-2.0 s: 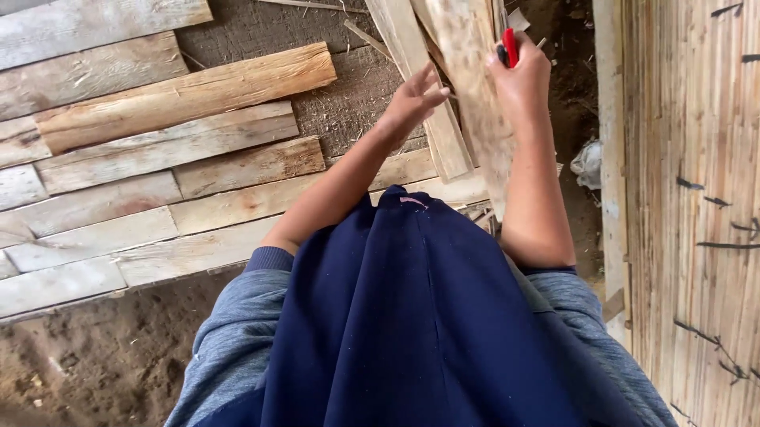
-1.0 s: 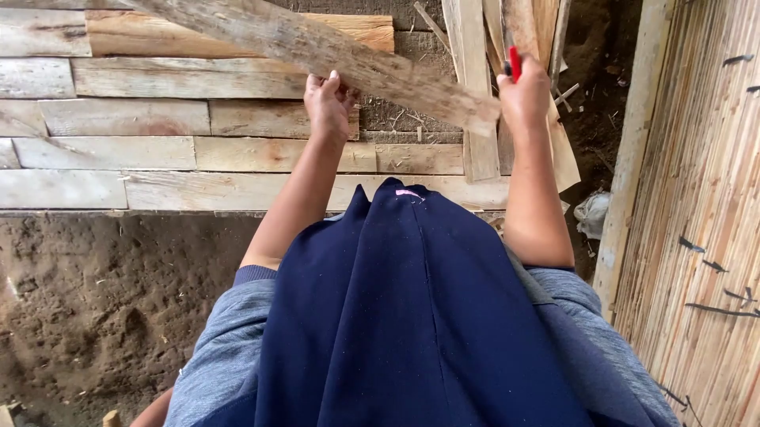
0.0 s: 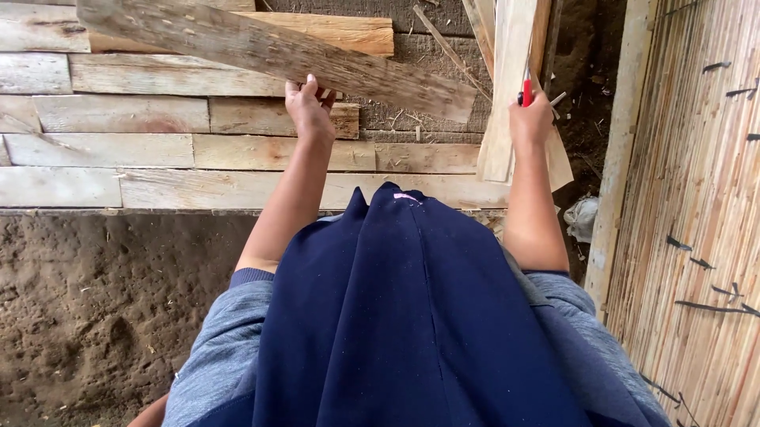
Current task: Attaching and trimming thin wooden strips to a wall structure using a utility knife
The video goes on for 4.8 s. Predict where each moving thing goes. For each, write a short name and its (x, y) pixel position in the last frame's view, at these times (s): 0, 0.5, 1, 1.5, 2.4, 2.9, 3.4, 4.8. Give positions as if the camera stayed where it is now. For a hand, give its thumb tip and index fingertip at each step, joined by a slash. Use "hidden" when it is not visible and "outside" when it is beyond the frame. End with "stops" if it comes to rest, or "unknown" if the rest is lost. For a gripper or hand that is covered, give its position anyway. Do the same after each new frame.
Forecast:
red utility knife: (526, 91) (444, 96) (434, 97) (427, 92) (502, 102) (506, 114) (499, 113) (419, 165)
weathered brown wood strip: (275, 55) (294, 51) (295, 60) (285, 55) (324, 52) (321, 113) (320, 110) (337, 119)
narrow pale guide strip: hidden hidden hidden hidden (513, 66) (506, 87) (502, 93) (423, 118)
wide pale wood strip: (511, 65) (503, 115) stops
left hand: (311, 78)/(291, 76) (329, 73)/(326, 73) (318, 81)/(314, 76) (316, 77)/(312, 72) outside (326, 94)/(338, 91) (327, 97)/(337, 93) (410, 126)/(419, 103)
right hand: (515, 105)/(524, 96) (441, 110)/(459, 57) (429, 117)/(447, 56) (421, 105)/(434, 54) (495, 113)/(521, 98) (503, 126)/(522, 115) (492, 122)/(517, 108) (402, 168)/(433, 142)

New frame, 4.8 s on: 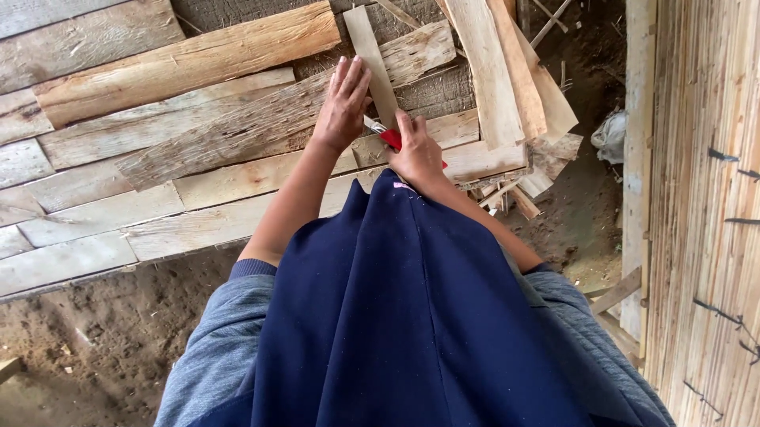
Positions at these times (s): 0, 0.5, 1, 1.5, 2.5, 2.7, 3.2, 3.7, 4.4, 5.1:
red utility knife: (389, 138) (388, 140) (389, 140) (389, 140) (389, 76) (379, 72) (384, 95) (392, 122) (379, 74) (388, 111)
weathered brown wood strip: (291, 113) (295, 109) (292, 111) (291, 111) (283, 117) (282, 117) stops
narrow pale guide strip: (380, 85) (379, 86) (379, 89) (378, 88) (374, 96) stops
left hand: (369, 98)/(371, 71) (374, 102)/(370, 70) (378, 110)/(368, 68) (378, 110)/(367, 69) (373, 121)/(367, 69) (373, 124)/(366, 71) stops
right hand: (373, 145)/(398, 109) (379, 150)/(398, 110) (384, 151)/(397, 112) (382, 151)/(397, 112) (378, 93)/(399, 79) (375, 86)/(391, 73) (382, 109)/(395, 88) (389, 138)/(402, 129) (371, 94)/(388, 78) (392, 133)/(399, 117)

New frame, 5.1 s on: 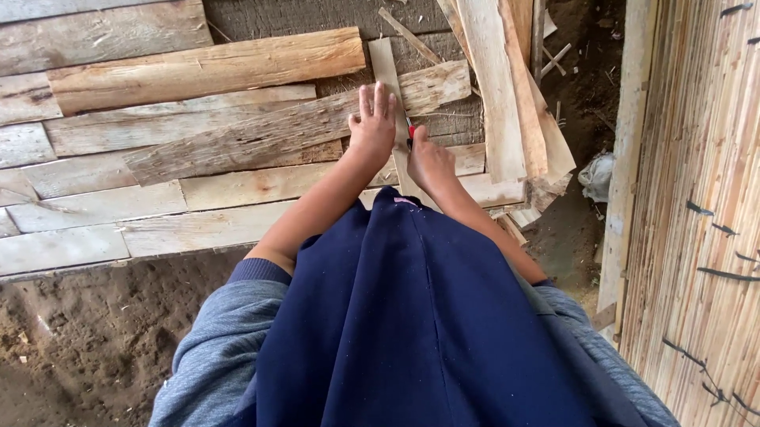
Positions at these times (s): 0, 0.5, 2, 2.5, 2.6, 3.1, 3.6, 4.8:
red utility knife: (412, 132) (410, 108) (409, 106) (411, 122) (413, 125) (411, 127) (411, 132) (415, 135)
right hand: (414, 153)/(421, 138) (409, 124)/(417, 111) (411, 127)/(419, 108) (413, 143)/(425, 126) (409, 144)/(424, 132) (401, 145)/(426, 130) (411, 148)/(424, 134) (422, 151)/(427, 135)

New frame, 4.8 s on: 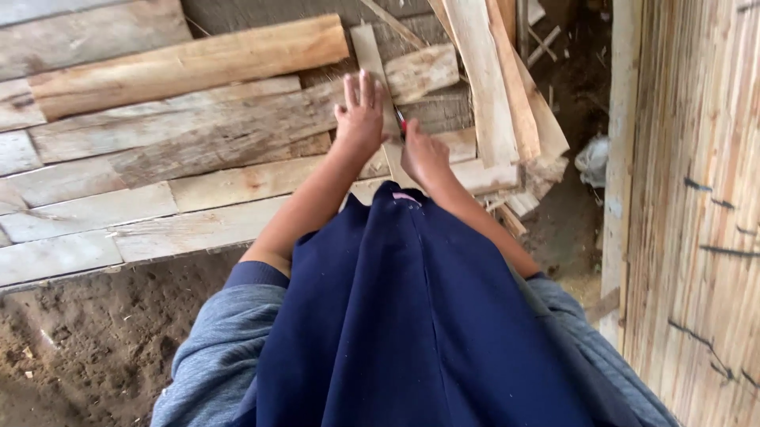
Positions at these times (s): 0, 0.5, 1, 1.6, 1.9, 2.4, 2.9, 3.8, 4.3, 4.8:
red utility knife: (404, 126) (402, 121) (405, 119) (403, 102) (396, 94) (401, 119) (398, 114) (398, 112) (403, 118) (408, 113)
weathered brown wood strip: (289, 120) (286, 120) (288, 119) (290, 122) (287, 121) (288, 121) (286, 118) (284, 120) (287, 122) (250, 135)
right hand: (412, 142)/(416, 126) (409, 140)/(417, 121) (409, 141)/(419, 121) (407, 117)/(417, 98) (405, 112)/(410, 99) (398, 139)/(413, 125) (395, 135)/(409, 125) (400, 132)/(409, 122) (401, 136)/(415, 119) (414, 132)/(422, 117)

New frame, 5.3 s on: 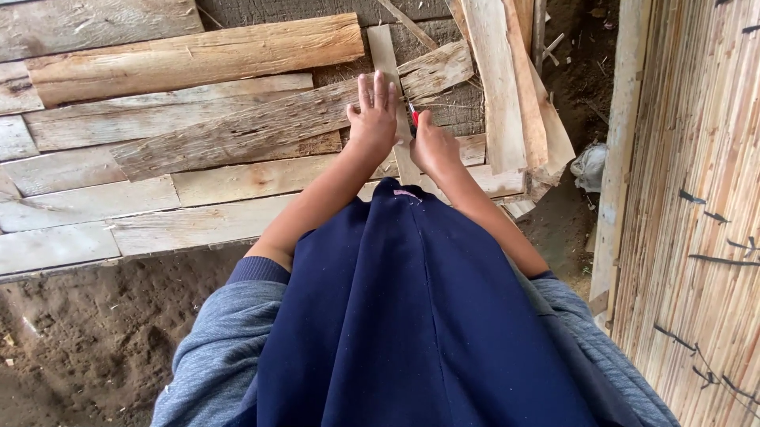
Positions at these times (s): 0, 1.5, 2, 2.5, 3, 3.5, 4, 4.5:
right hand: (414, 140)/(428, 124) (420, 125)/(437, 112) (400, 136)/(427, 122) (402, 137)/(423, 127) (412, 137)/(431, 127) (405, 139)/(426, 137) (418, 130)/(435, 120) (405, 137)/(428, 134)

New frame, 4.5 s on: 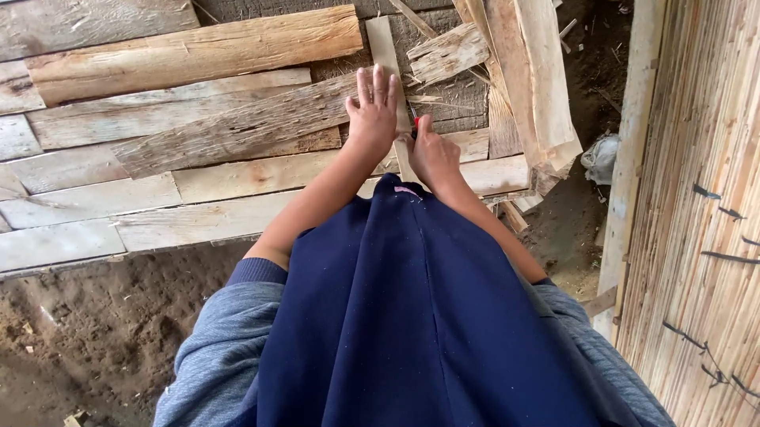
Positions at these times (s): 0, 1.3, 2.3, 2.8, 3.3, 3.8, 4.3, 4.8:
red utility knife: (416, 122) (433, 101) (443, 130) (449, 146) (430, 86) hidden hidden hidden
weathered brown wood strip: (261, 122) (259, 125) (268, 111) (284, 108) (271, 104) (247, 123) (269, 114) (274, 115)
narrow pale guide strip: (398, 101) (397, 106) (432, 89) (416, 89) (416, 84) (435, 63) (427, 69) (431, 70)
left hand: (403, 136)/(393, 76) (376, 113)/(384, 73) (359, 103)/(360, 48) (376, 112)/(369, 41) (336, 96)/(327, 35) (312, 111)/(307, 53) (321, 114)/(323, 58) (321, 117)/(325, 57)
right hand: (401, 134)/(425, 131) (411, 126)/(425, 115) (421, 111)/(443, 90) (417, 79)/(417, 66) (427, 91)/(434, 82) (433, 94)/(441, 66) (418, 89)/(421, 72) (427, 88)/(424, 75)

